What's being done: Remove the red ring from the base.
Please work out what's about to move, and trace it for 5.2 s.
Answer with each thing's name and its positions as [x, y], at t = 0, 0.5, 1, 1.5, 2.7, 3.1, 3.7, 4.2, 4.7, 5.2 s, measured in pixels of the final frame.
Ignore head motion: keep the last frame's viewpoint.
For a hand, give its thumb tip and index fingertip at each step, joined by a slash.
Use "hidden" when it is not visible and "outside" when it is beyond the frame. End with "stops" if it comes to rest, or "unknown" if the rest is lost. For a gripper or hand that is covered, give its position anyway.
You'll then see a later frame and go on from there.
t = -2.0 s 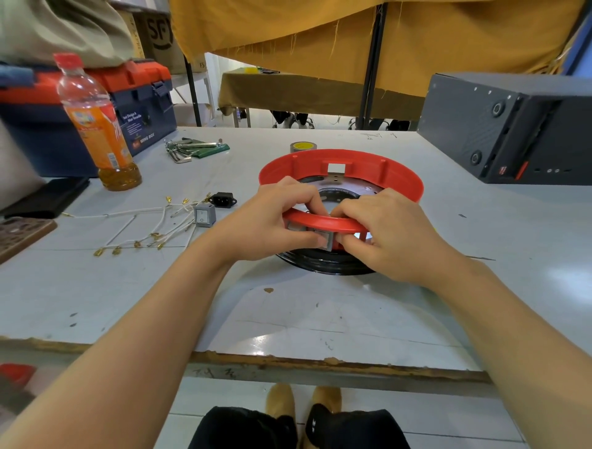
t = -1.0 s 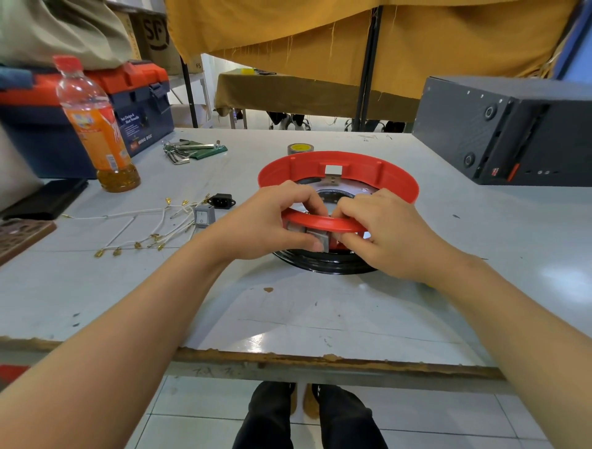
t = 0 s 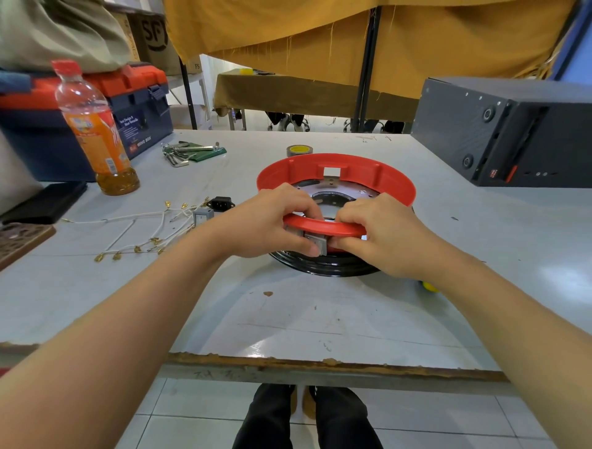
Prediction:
small gray square switch: [316, 243] [317, 243] [318, 247] [316, 246] [209, 238] stops
small gray square switch: hidden hidden [295, 233] [295, 233] [295, 233] [293, 231] [315, 238] stops
left hand: [322, 249]/[322, 230] [322, 247]/[329, 231] [322, 255]/[322, 237] [318, 244]/[303, 212] [225, 237]/[202, 237] [232, 216]/[211, 200] [304, 233]/[310, 214] [306, 230]/[314, 219] [306, 229]/[312, 225] [328, 247]/[318, 229]
right hand: [327, 232]/[338, 236] [327, 231]/[338, 238] [326, 231]/[332, 233] [324, 230]/[330, 230] [320, 229]/[330, 227] [288, 231]/[296, 211] [323, 233]/[313, 218] [326, 231]/[324, 227] [327, 229]/[335, 234] [330, 229]/[340, 237]

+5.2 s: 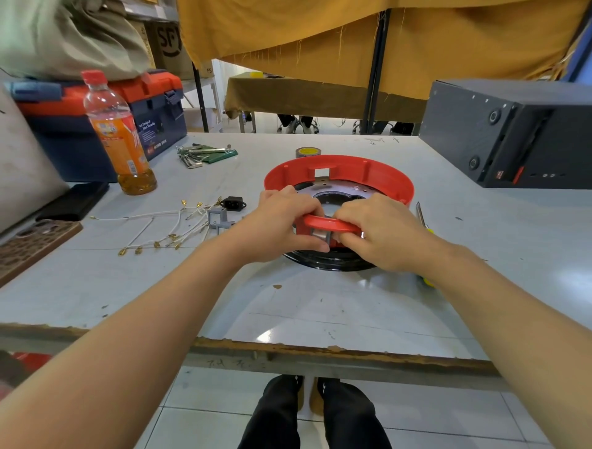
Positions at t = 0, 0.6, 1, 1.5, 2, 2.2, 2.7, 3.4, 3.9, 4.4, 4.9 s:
small gray square switch: [321, 237] [320, 238] [319, 237] [321, 238] [321, 238] [322, 238] [319, 235] [313, 231] [306, 232] [241, 234] [248, 233]
left hand: [334, 243]/[325, 227] [317, 240]/[324, 225] [307, 223]/[323, 221] [309, 223]/[321, 221] [309, 223]/[321, 222] [309, 223]/[322, 222] [306, 224]/[314, 205] [322, 232]/[302, 232] [313, 236]/[297, 232] [253, 238]/[237, 229] [258, 226]/[238, 215]
right hand: [336, 227]/[345, 235] [334, 229]/[349, 236] [315, 236]/[344, 236] [317, 233]/[334, 230] [336, 228]/[340, 233] [335, 226]/[344, 234] [331, 223]/[343, 232] [328, 219]/[337, 223] [325, 216]/[334, 221] [311, 219]/[321, 215] [315, 221]/[317, 206]

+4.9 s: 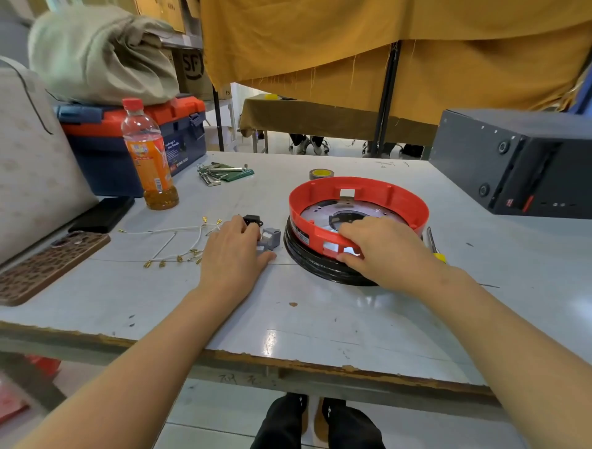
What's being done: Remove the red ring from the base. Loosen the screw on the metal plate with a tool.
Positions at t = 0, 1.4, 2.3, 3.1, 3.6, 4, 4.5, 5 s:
red ring with round metal base: [356, 224] [351, 186] [344, 241] [364, 250] [359, 254] [362, 253] [365, 260] [368, 262]
slim silver screwdriver: [431, 240] hidden hidden [469, 258] [463, 257] [449, 191] [376, 178] [329, 190]
left hand: [275, 245]/[256, 234] [300, 201]/[278, 178] [260, 202]/[270, 192] [290, 218]/[305, 209] [298, 208]/[292, 200] [287, 215]/[296, 206] [295, 212]/[294, 205] [300, 209]/[314, 197]
right hand: [331, 243]/[333, 228] [429, 174]/[415, 186] [471, 230]/[457, 222] [459, 267]/[457, 268] [457, 259]/[474, 276] [459, 193]/[459, 191] [382, 158]/[369, 175] [331, 174]/[323, 192]

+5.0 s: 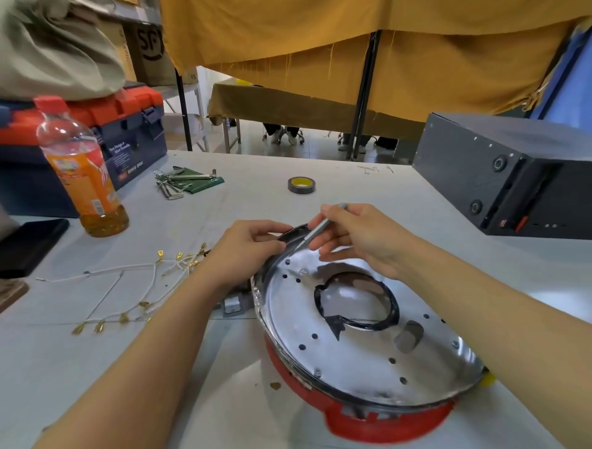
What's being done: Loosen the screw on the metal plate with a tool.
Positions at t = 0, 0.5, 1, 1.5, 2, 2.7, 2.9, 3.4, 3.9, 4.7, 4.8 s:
slim silver screwdriver: [317, 230] [318, 233] [311, 230] [298, 226] [291, 222] [293, 224] [296, 225] [289, 234] [294, 225] [296, 231] [297, 230]
left hand: [280, 245]/[297, 231] [277, 232]/[297, 235] [276, 234]/[297, 236] [278, 233]/[297, 240] [276, 233]/[294, 244] [278, 230]/[296, 237] [275, 234]/[296, 230] stops
right hand: [319, 204]/[309, 227] [307, 224]/[310, 232] [299, 225]/[303, 235] [281, 229]/[297, 234] [275, 217]/[293, 241] [275, 221]/[289, 234] [278, 213]/[292, 238] [276, 230]/[290, 234] [281, 233]/[291, 237] [278, 220]/[275, 217] [280, 223]/[276, 219]

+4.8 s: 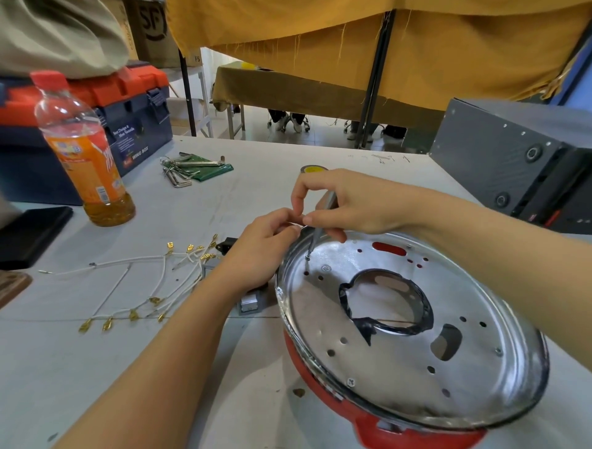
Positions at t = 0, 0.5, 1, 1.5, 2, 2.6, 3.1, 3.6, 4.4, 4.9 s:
slim silver screwdriver: [320, 223] [315, 222] [313, 218] [316, 217] [320, 218] [318, 218] [315, 215] [317, 216] [314, 234] [317, 225]
right hand: [302, 215]/[298, 211] [299, 221]/[316, 229] [299, 200]/[308, 223] [297, 204]/[307, 225] [310, 211]/[317, 236] [306, 221]/[311, 229] [304, 201]/[309, 237] [303, 207]/[306, 235] [309, 228]/[321, 230] [305, 234]/[314, 233]

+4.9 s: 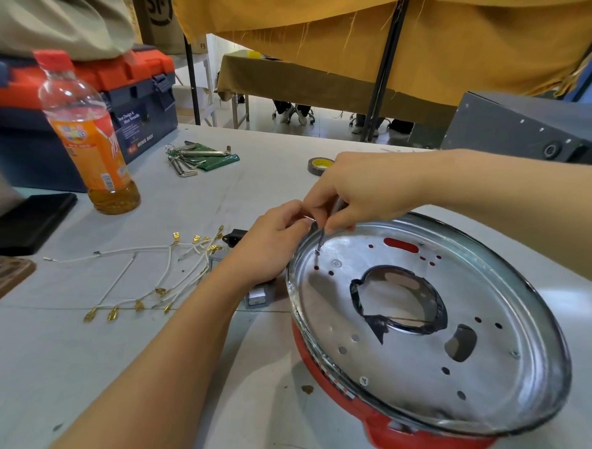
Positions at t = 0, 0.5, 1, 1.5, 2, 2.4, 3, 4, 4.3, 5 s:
slim silver screwdriver: [329, 218] [324, 231] [332, 220] [322, 231] [327, 220] [322, 227] [324, 226] [328, 227] [329, 224] [334, 214]
right hand: [316, 228]/[326, 227] [314, 216]/[333, 225] [322, 228]/[328, 228] [309, 215]/[329, 221] [313, 225]/[319, 223] [305, 210]/[304, 213] [305, 209]/[309, 216] [308, 210]/[320, 215] [317, 218]/[316, 211] [322, 224]/[323, 223]

